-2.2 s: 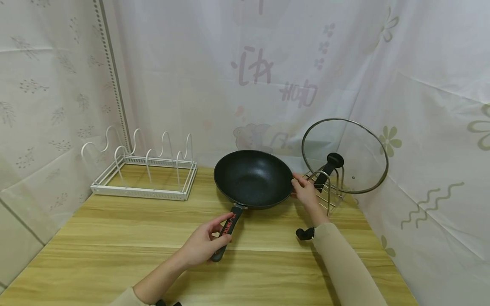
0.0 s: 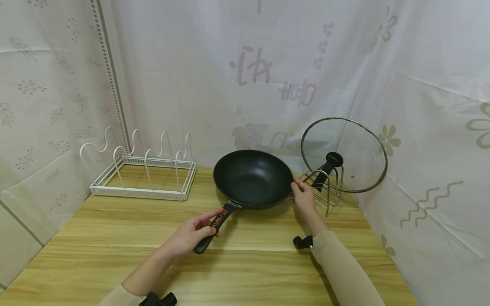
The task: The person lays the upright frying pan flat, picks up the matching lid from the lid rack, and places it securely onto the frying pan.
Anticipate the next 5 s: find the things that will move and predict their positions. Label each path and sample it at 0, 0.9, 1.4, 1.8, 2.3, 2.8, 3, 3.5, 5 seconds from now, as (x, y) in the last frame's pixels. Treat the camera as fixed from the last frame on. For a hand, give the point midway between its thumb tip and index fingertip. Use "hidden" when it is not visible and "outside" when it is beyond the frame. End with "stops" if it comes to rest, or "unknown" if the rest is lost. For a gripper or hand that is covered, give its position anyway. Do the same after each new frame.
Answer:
left hand: (212, 220) (208, 218) (205, 217) (203, 216) (202, 213) (199, 212) (197, 211) (194, 208) (186, 203)
right hand: (288, 180) (288, 182) (288, 183) (288, 184) (287, 185) (287, 187) (286, 187) (285, 189) (282, 192)

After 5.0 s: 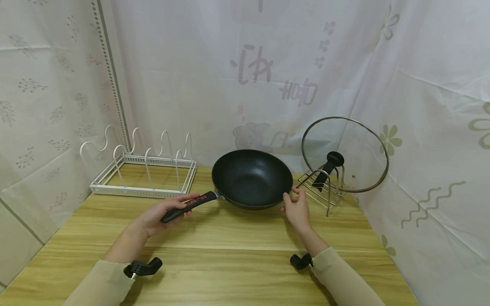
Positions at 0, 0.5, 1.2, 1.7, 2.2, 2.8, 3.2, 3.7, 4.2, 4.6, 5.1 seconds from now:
right hand: (283, 192) (283, 192) (283, 192) (284, 192) (285, 192) (304, 176) (326, 166) (336, 168) (331, 170) (326, 168) (318, 164)

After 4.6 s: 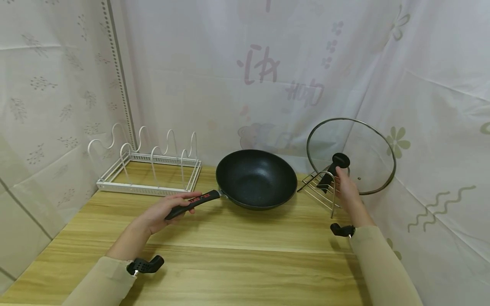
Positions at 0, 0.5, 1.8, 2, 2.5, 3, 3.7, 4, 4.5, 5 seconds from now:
glass lid with black handle: (351, 156) (351, 157) (350, 157) (351, 157) (354, 156) (357, 152) (361, 147) (364, 143) (370, 136) (374, 131)
right hand: (331, 169) (324, 166) (320, 164) (320, 164) (323, 163) (327, 160) (329, 156) (332, 154) (335, 149) (338, 144)

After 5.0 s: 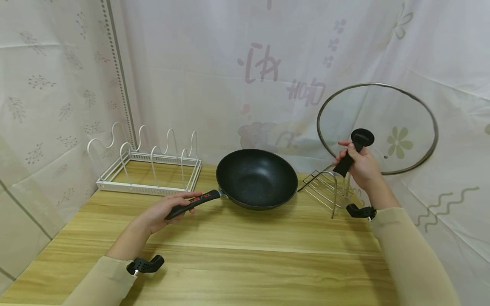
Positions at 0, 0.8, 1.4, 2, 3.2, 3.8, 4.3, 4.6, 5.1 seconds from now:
glass lid with black handle: (377, 130) (373, 127) (365, 129) (354, 133) (331, 140) (320, 144) (309, 149) (305, 151) (295, 156)
right hand: (340, 143) (338, 140) (334, 138) (330, 139) (314, 146) (307, 148) (298, 152) (293, 153) (285, 156)

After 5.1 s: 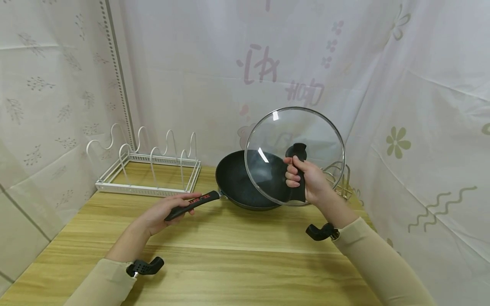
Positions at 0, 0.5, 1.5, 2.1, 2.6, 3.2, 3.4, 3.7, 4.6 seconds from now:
glass lid with black handle: (295, 156) (290, 159) (277, 165) (273, 169) (271, 173) (267, 176) (266, 177) (263, 178) (259, 178)
right hand: (285, 157) (279, 160) (268, 162) (264, 163) (263, 164) (260, 164) (258, 164) (256, 163) (250, 160)

